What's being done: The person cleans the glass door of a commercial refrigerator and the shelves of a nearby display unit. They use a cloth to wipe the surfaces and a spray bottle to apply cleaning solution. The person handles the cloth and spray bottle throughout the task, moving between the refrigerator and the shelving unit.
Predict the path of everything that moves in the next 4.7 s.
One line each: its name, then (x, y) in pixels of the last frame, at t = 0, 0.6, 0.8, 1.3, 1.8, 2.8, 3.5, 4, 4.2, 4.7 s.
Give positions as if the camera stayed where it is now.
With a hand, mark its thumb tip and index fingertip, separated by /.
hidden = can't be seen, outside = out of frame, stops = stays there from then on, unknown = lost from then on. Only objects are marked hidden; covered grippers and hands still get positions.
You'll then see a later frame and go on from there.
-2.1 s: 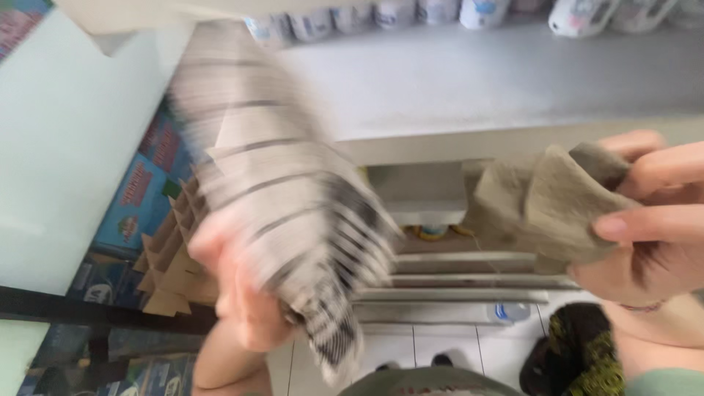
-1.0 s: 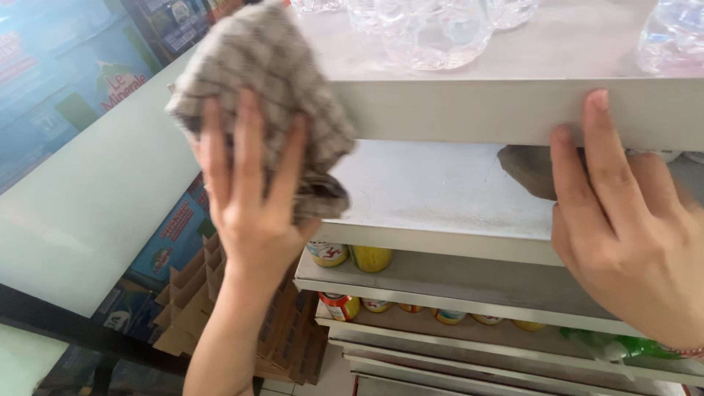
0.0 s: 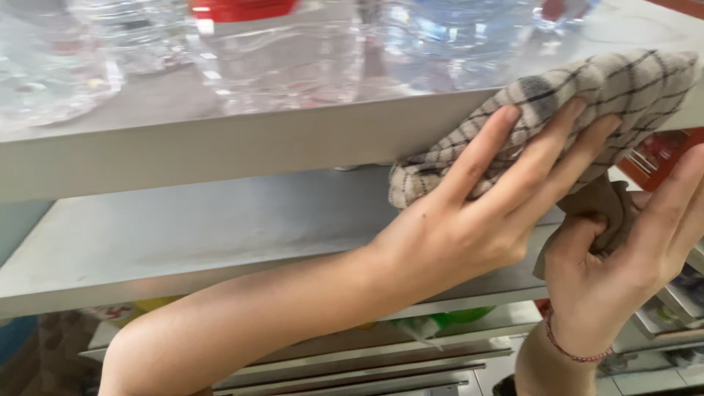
white checkered cloth: (550, 126) (623, 132) (539, 122) (198, 155) outside (88, 308) (70, 315) (179, 288) (213, 281) (270, 275)
olive-gray cloth: (594, 215) (697, 220) (577, 221) (302, 223) (83, 290) (191, 279) (204, 286) (236, 287) (286, 282) (343, 282)
left hand: (508, 206)/(525, 156) (613, 197)/(646, 167) (556, 201)/(581, 158) (220, 199)/(231, 154) outside (99, 343)/(115, 309) (79, 353)/(94, 320) (169, 339)/(184, 308) (210, 323)/(223, 300) (263, 317)/(285, 288)
right hand: (616, 234)/(689, 175) (641, 192)/outside (574, 207)/(630, 160) (348, 238)/(315, 176) (158, 293)/(58, 260) (197, 301)/(189, 290) (205, 304)/(209, 301) (239, 308)/(244, 309) (286, 305)/(297, 309) (338, 303)/(358, 307)

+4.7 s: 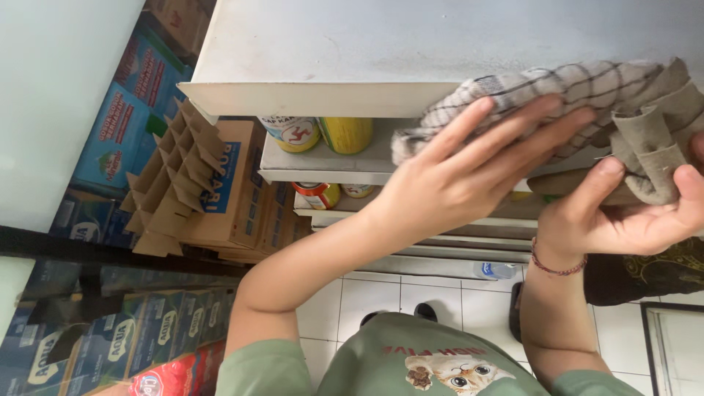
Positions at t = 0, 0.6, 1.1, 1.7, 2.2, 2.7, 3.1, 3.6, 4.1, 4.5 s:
white checkered cloth: (528, 110) (344, 123) (252, 127) (266, 122) (280, 118) (255, 195) (336, 190) (412, 190) (442, 189) (445, 192)
olive-gray cloth: (655, 132) (504, 142) (408, 152) (399, 153) (441, 149) (471, 175) (480, 205) (481, 223) (507, 219) (539, 214)
left hand: (500, 161)/(549, 130) (351, 167)/(363, 137) (268, 182)/(266, 128) (266, 165)/(285, 125) (286, 163)/(303, 124) (297, 223)/(274, 195) (341, 219)/(353, 192) (416, 216)/(421, 199) (439, 221)/(450, 206) (441, 224)/(452, 207)
right hand: (616, 159)/(691, 166) (486, 166)/(530, 168) (398, 174)/(423, 179) (389, 174)/(410, 180) (428, 172)/(461, 178) (464, 197)/(497, 200) (473, 227)/(502, 227) (475, 239)/(501, 241) (501, 233)/(529, 234) (534, 231)/(564, 231)

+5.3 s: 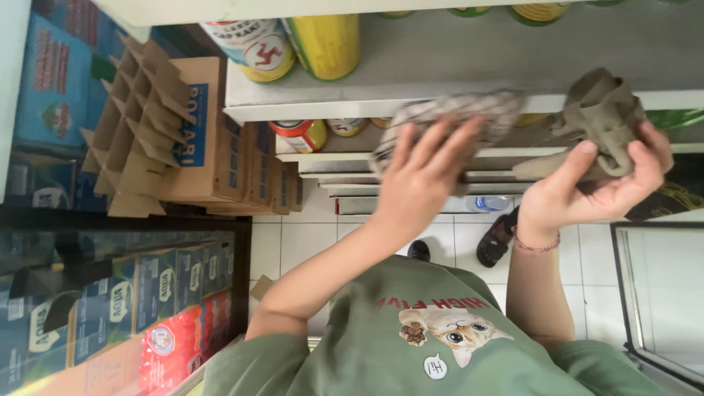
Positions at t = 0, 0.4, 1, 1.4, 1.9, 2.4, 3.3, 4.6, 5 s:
white checkered cloth: (445, 126) (315, 130) (372, 124) (356, 128) (578, 116) outside (662, 115) (551, 159) (634, 157)
olive-gray cloth: (600, 121) (535, 120) (522, 152) (523, 159) outside outside outside outside outside
left hand: (452, 164)/(461, 138) (336, 180)/(335, 128) (370, 166)/(388, 129) (360, 166)/(378, 129) (578, 158)/(596, 132) outside (652, 152)/(690, 115) (550, 183)/(573, 165) (627, 177)/(651, 160)
right hand: (592, 141)/(632, 141) (529, 142)/(564, 138) (516, 170)/(544, 171) (520, 175)/(548, 176) outside outside outside outside outside

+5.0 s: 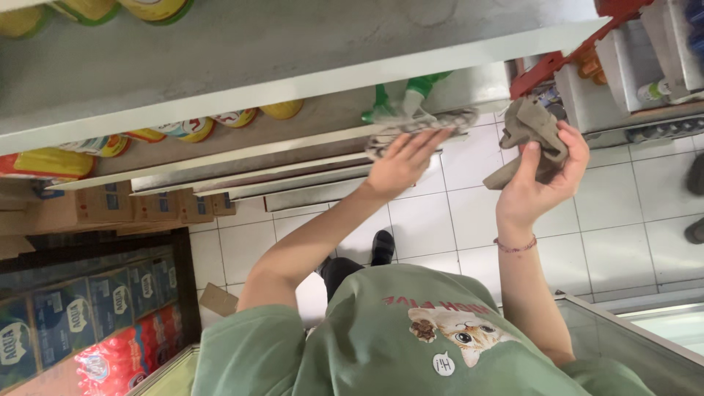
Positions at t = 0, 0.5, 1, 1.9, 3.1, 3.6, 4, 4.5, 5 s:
white checkered cloth: (424, 130) (422, 133) (221, 169) (96, 196) (236, 183) (327, 167) (399, 154) (446, 141) (335, 165)
olive-gray cloth: (532, 137) (514, 141) (411, 150) (220, 191) (284, 205) (378, 211) (464, 214) (513, 224) (482, 202)
left hand: (424, 151)/(437, 132) (421, 154)/(440, 134) (271, 178)/(224, 165) (146, 209)/(76, 196) (243, 203)/(250, 185) (326, 185)/(337, 171) (388, 166)/(399, 158) (448, 159)/(471, 141) (344, 184)/(357, 164)
right hand: (533, 144)/(557, 133) (516, 147)/(536, 136) (414, 154)/(425, 144) (225, 197)/(219, 197) (286, 211)/(283, 206) (378, 213)/(382, 209) (462, 217)/(473, 212) (510, 227)/(524, 224) (477, 204)/(489, 197)

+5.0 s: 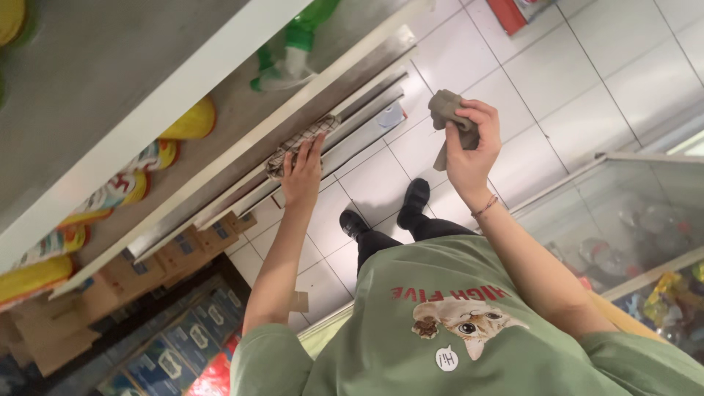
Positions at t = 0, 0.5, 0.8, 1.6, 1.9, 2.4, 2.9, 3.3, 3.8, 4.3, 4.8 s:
white checkered cloth: (300, 146) (395, 116) (443, 89) (455, 73) (465, 69) (534, 46) outside outside outside hidden hidden
olive-gray cloth: (453, 121) (413, 109) (394, 104) (398, 75) (407, 57) (481, 14) outside outside outside hidden hidden
green spray bottle: (299, 33) (299, 33) (299, 33) (346, 40) (345, 38) (461, 72) outside outside outside outside outside
left hand: (319, 161)/(321, 135) (417, 169)/(387, 134) (379, 132)/(357, 98) (358, 100)/(355, 89) (354, 104)/(356, 94) (486, 75)/(505, 53) outside outside outside unknown
right hand: (449, 125)/(458, 112) (427, 120)/(395, 110) (459, 92)/(424, 90) (478, 84)/(433, 70) (486, 75)/(448, 49) (552, 44)/(522, 15) outside outside outside unknown

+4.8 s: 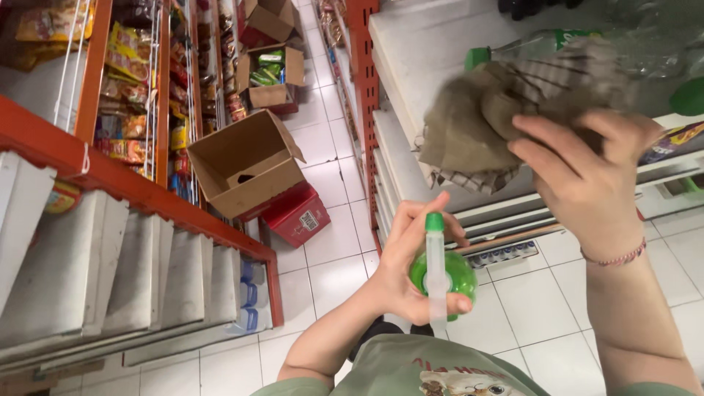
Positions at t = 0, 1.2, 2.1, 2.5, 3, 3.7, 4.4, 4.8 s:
white checkered cloth: (556, 88) (508, 108) stops
green spray bottle: (440, 280) (515, 281) (699, 218) outside outside outside outside outside
left hand: (472, 308)/(441, 200) (581, 300)/(500, 166) outside outside outside outside outside outside
right hand: (543, 157)/(521, 149) (525, 333)/(500, 222) (575, 265)/(640, 151) outside outside outside outside outside

